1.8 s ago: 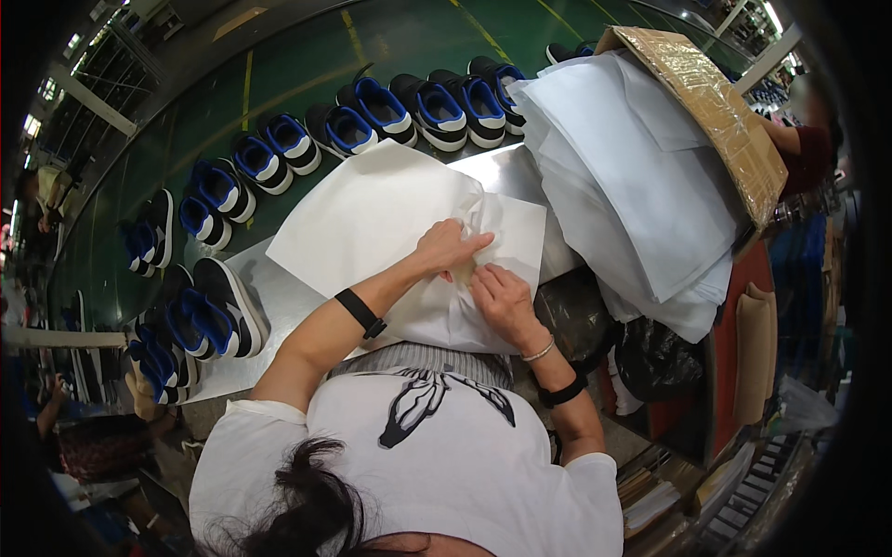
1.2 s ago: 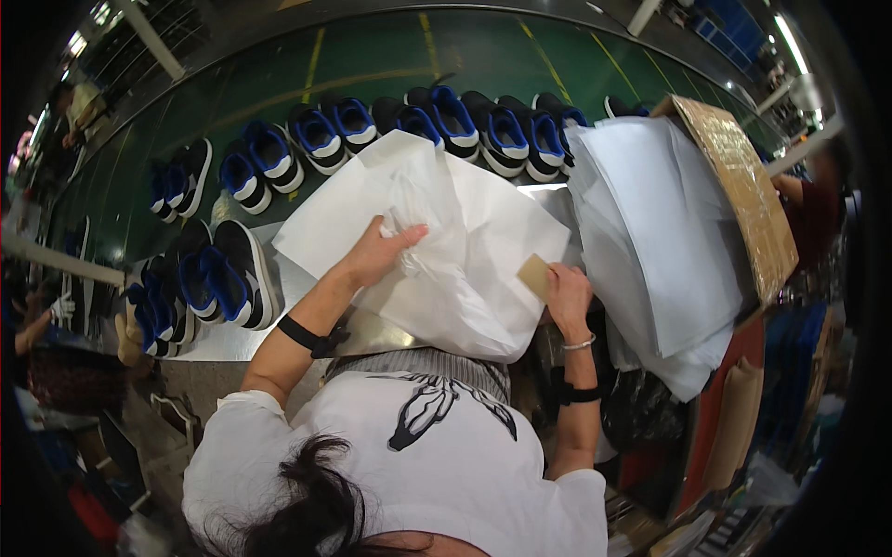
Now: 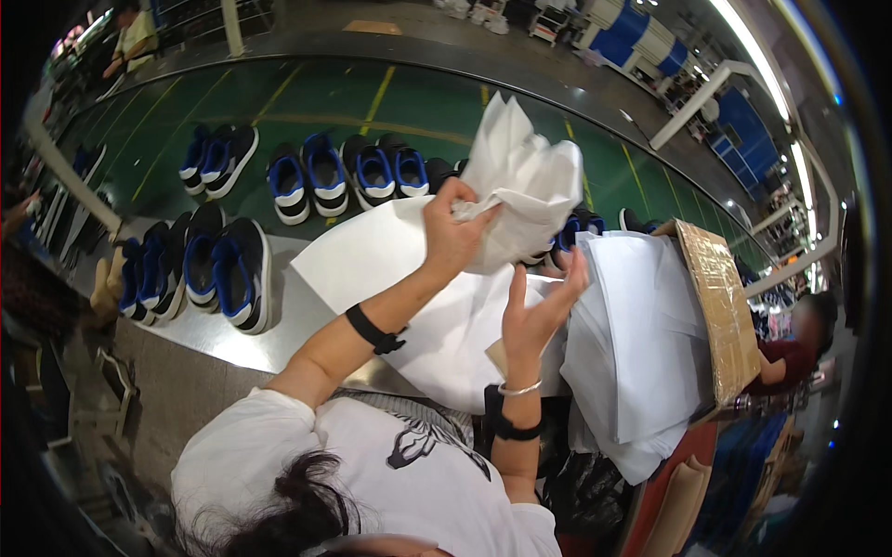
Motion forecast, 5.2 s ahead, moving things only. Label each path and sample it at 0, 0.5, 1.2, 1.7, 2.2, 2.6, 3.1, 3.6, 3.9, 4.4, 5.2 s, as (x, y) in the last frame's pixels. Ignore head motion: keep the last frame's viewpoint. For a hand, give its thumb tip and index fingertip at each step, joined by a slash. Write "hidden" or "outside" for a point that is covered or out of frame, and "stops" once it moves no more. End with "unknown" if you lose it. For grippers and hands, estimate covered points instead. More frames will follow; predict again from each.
white tissue paper sheet: (519, 188) (527, 248) (603, 287) (595, 299) (594, 308) (528, 331) (532, 335) (529, 337) (528, 339) (549, 227) (530, 211)
pair of black and blue sneakers: (551, 232) (551, 232) (551, 232) (555, 206) (548, 215) (552, 217) (696, 209) (724, 278) (714, 282) (709, 262) (709, 262)
pair of black and blue sneakers: (443, 174) (443, 174) (443, 174) (443, 174) (443, 174) (443, 174) (443, 174) (443, 174) (443, 174) (493, 207) (499, 202)
left hand: (498, 206)/(474, 207) (548, 244)/(534, 198) (559, 252)/(565, 253) (554, 239)/(554, 236) (566, 237)/(566, 236) (565, 237)/(564, 236) (713, 219)/(713, 223) (741, 281)/(744, 279) (738, 271)/(755, 282) (518, 192)/(506, 171) (533, 193)/(528, 190)
right hand: (525, 265)/(563, 244) (484, 295)/(524, 248) (586, 316)/(618, 300) (583, 330)/(615, 310) (580, 341)/(613, 319) (513, 361)/(543, 341) (513, 361)/(545, 345) (510, 364)/(541, 353) (500, 356)/(534, 343) (536, 258)/(565, 228) (538, 230)/(533, 209)

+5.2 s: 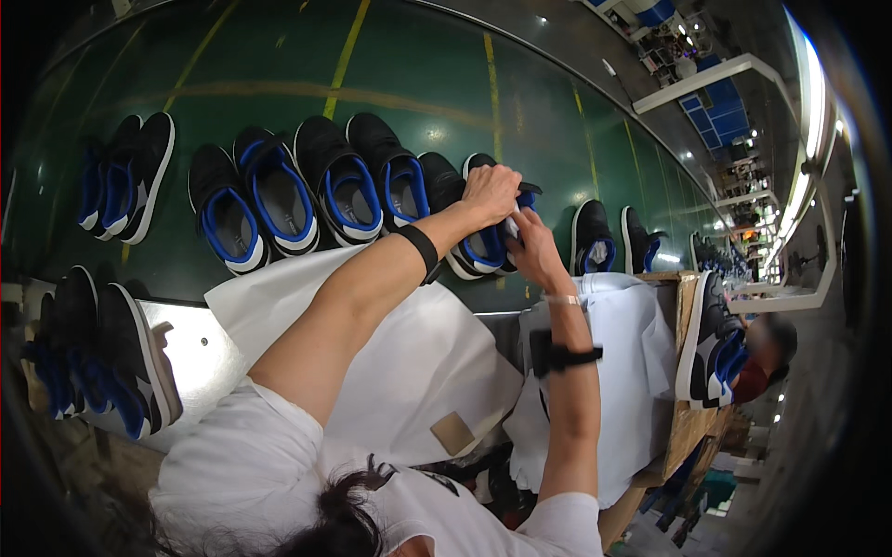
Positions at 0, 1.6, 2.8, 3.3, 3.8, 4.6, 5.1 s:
white tissue paper sheet: (513, 226) hidden hidden (380, 145) stops
small tan rubber pad: (452, 433) hidden hidden hidden (437, 419) (471, 409) (421, 408)
pair of black and blue sneakers: (125, 178) (83, 179) (71, 209) stops
pair of black and blue sneakers: (254, 199) (164, 155) (131, 178) stops
pair of black and blue sneakers: (362, 174) (362, 174) (314, 144) (231, 147) stops
pair of black and blue sneakers: (474, 216) hidden (430, 148) (349, 147) stops
white tissue paper sheet: (383, 362) (383, 362) (383, 362) (383, 362) (383, 362) (325, 379) (317, 371)
left hand: (517, 196)/(510, 190) (79, 174)/(75, 164) (359, 175)/(330, 170) (391, 371)/(404, 327) (364, 393)/(376, 353) (367, 414)/(384, 369) (374, 402)/(415, 368)
right hand: (518, 246)/(516, 218) (178, 151)/(198, 105) (445, 183)/(461, 175) (407, 378)/(439, 350) (430, 405)/(451, 386) (468, 395)/(481, 391) (426, 404)/(435, 388)

